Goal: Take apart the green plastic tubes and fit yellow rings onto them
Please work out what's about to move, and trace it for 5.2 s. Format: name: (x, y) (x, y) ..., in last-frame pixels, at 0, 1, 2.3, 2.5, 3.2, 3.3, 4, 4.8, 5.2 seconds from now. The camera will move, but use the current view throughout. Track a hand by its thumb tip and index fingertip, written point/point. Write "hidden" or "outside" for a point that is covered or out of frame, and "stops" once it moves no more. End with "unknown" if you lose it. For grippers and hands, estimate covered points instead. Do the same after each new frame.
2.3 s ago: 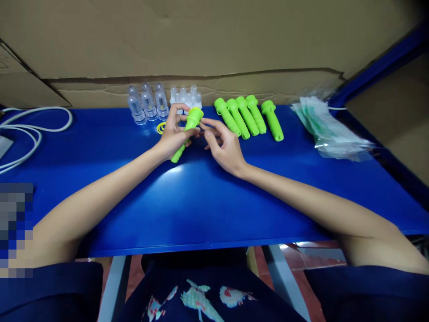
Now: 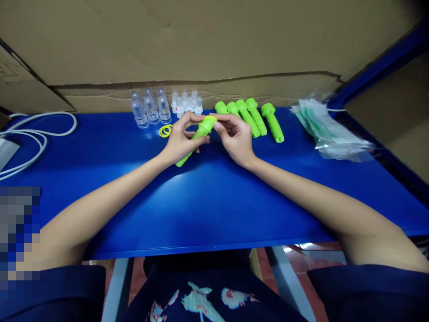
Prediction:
green plastic tube: (198, 139) (193, 138) (194, 145) (193, 144) (195, 143) (195, 143) (196, 143) (195, 144) (197, 147)
yellow ring: (210, 118) (202, 116) (205, 126) (204, 124) (204, 121) (203, 121) (203, 123) (201, 125) (202, 128)
left hand: (213, 140)/(201, 124) (210, 133)/(192, 119) (210, 137)/(194, 129) (212, 135)/(193, 127) (213, 133)/(196, 122) (212, 132)/(196, 121) (213, 132)/(198, 119) (213, 132)/(196, 125) (214, 132)/(198, 126)
right hand: (213, 125)/(209, 119) (206, 143)/(198, 117) (210, 129)/(210, 130) (207, 131)/(208, 130) (207, 131)/(208, 133) (208, 131)/(208, 127) (209, 133)/(206, 124) (206, 137)/(205, 128) (207, 135)/(205, 128)

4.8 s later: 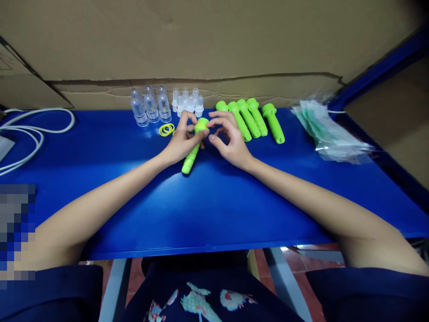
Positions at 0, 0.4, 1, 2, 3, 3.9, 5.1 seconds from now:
green plastic tube: (196, 144) (198, 147) (191, 130) (192, 124) (197, 124) (201, 122) (201, 124)
yellow ring: (202, 124) (203, 127) (187, 111) (189, 109) (193, 111) (200, 111) (199, 109)
left hand: (214, 132)/(197, 124) (215, 132)/(199, 125) (191, 108)/(183, 110) (188, 105)/(191, 96) (197, 111)/(193, 111) (194, 110)/(197, 110) (194, 110)/(199, 111)
right hand: (207, 136)/(206, 127) (208, 134)/(206, 128) (199, 143)/(196, 121) (191, 157)/(190, 146) (190, 156)/(193, 144) (194, 148)/(197, 140) (196, 148)/(196, 145)

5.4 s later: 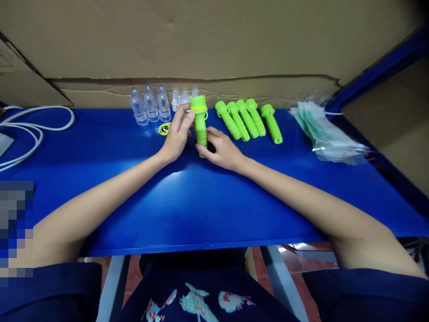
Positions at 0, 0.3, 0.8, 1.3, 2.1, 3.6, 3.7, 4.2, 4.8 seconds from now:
green plastic tube: (200, 124) (199, 122) (200, 124) (202, 123) (200, 124) (196, 126) (196, 126) (200, 124) (213, 128)
yellow ring: (199, 108) (197, 109) (198, 109) (201, 109) (197, 109) (192, 113) (192, 114) (194, 112) (212, 119)
left hand: (194, 110)/(197, 111) (189, 106)/(195, 112) (188, 104)/(196, 113) (192, 105)/(203, 115) (191, 108)/(199, 110) (192, 107)/(197, 111) (191, 107)/(199, 111) (195, 112)/(201, 110) (197, 117)/(204, 118)
right hand: (195, 147)/(196, 146) (193, 147)/(196, 144) (194, 146)/(194, 143) (195, 145)/(197, 143) (194, 144)/(196, 141) (192, 148)/(196, 144) (193, 148)/(196, 143) (201, 141)/(203, 125) (208, 133)/(214, 117)

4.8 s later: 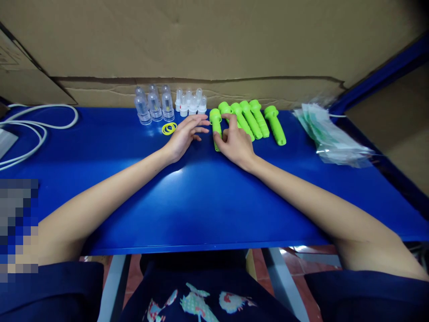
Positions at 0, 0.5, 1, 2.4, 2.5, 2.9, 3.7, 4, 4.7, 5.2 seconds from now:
green plastic tube: (217, 129) (216, 128) (215, 119) stops
green plastic tube: (229, 115) (229, 115) (229, 115) (230, 118) (230, 119) (229, 121) (226, 122) (225, 124) (222, 110) (220, 114)
yellow ring: (216, 119) (215, 120) (213, 110) stops
left hand: (201, 117)/(207, 118) (193, 130)/(200, 123) (183, 137)/(197, 135) (191, 131)/(194, 129) (191, 132)/(195, 129) (192, 131)/(194, 130) (200, 137)/(213, 130) (199, 138)/(213, 131) (191, 132)/(191, 127) (192, 133)/(195, 131)
right hand: (212, 133)/(218, 117) (210, 136)/(209, 129) (211, 135)/(211, 129) (217, 134)/(221, 125) (217, 135)/(221, 126) (208, 133)/(219, 129) (210, 132)/(215, 128) (210, 132)/(214, 129) (215, 130)/(211, 123) (214, 133)/(208, 126)

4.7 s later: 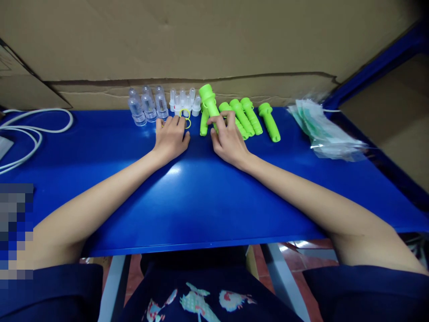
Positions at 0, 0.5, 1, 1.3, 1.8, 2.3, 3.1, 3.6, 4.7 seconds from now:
green plastic tube: (212, 109) (210, 113) (201, 125) (202, 124) (198, 128) (199, 127) (205, 129) (206, 133) (206, 132)
yellow ring: (186, 123) (191, 128) (187, 121) (182, 122) (179, 120) (179, 115) (192, 117) (197, 129) (197, 127)
left hand: (186, 132)/(186, 127) (188, 133)/(190, 131) (190, 115)/(187, 122) (181, 110)/(180, 117) (175, 106)/(176, 113) (177, 106)/(177, 113) (203, 123)/(188, 122) (212, 138)/(193, 133) (212, 140)/(193, 131)
right hand: (210, 129)/(206, 123) (209, 132)/(203, 125) (205, 139)/(199, 133) (205, 139)/(200, 124) (205, 142)/(199, 128) (203, 140)/(198, 125) (205, 138)/(201, 121) (202, 143)/(194, 121) (203, 140)/(196, 121)

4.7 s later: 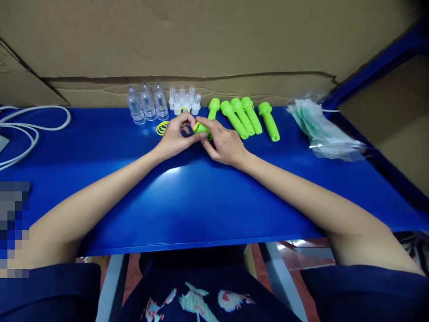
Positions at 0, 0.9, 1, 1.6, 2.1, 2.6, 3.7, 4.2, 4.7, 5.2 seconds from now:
green plastic tube: (205, 131) (207, 131) (207, 131) (208, 129) (206, 130) (207, 130) (213, 128) (217, 126) stops
yellow ring: (196, 126) (198, 125) (199, 125) (200, 121) (199, 123) (200, 126) (204, 120) (210, 113) (211, 111) (212, 110)
left hand: (211, 139)/(192, 130) (210, 136)/(196, 125) (209, 136)/(196, 125) (207, 130)/(197, 124) (207, 130)/(196, 126) (208, 131)/(195, 129) (201, 133)/(197, 129) (203, 140)/(205, 122) (210, 149)/(210, 119) (212, 154)/(213, 118)
right hand: (202, 139)/(195, 119) (203, 137)/(197, 119) (204, 137)/(198, 119) (204, 135)/(198, 116) (203, 136)/(195, 116) (204, 137)/(196, 119) (205, 135)/(201, 115) (207, 129)/(207, 108) (207, 126)/(210, 109) (206, 126)/(211, 109)

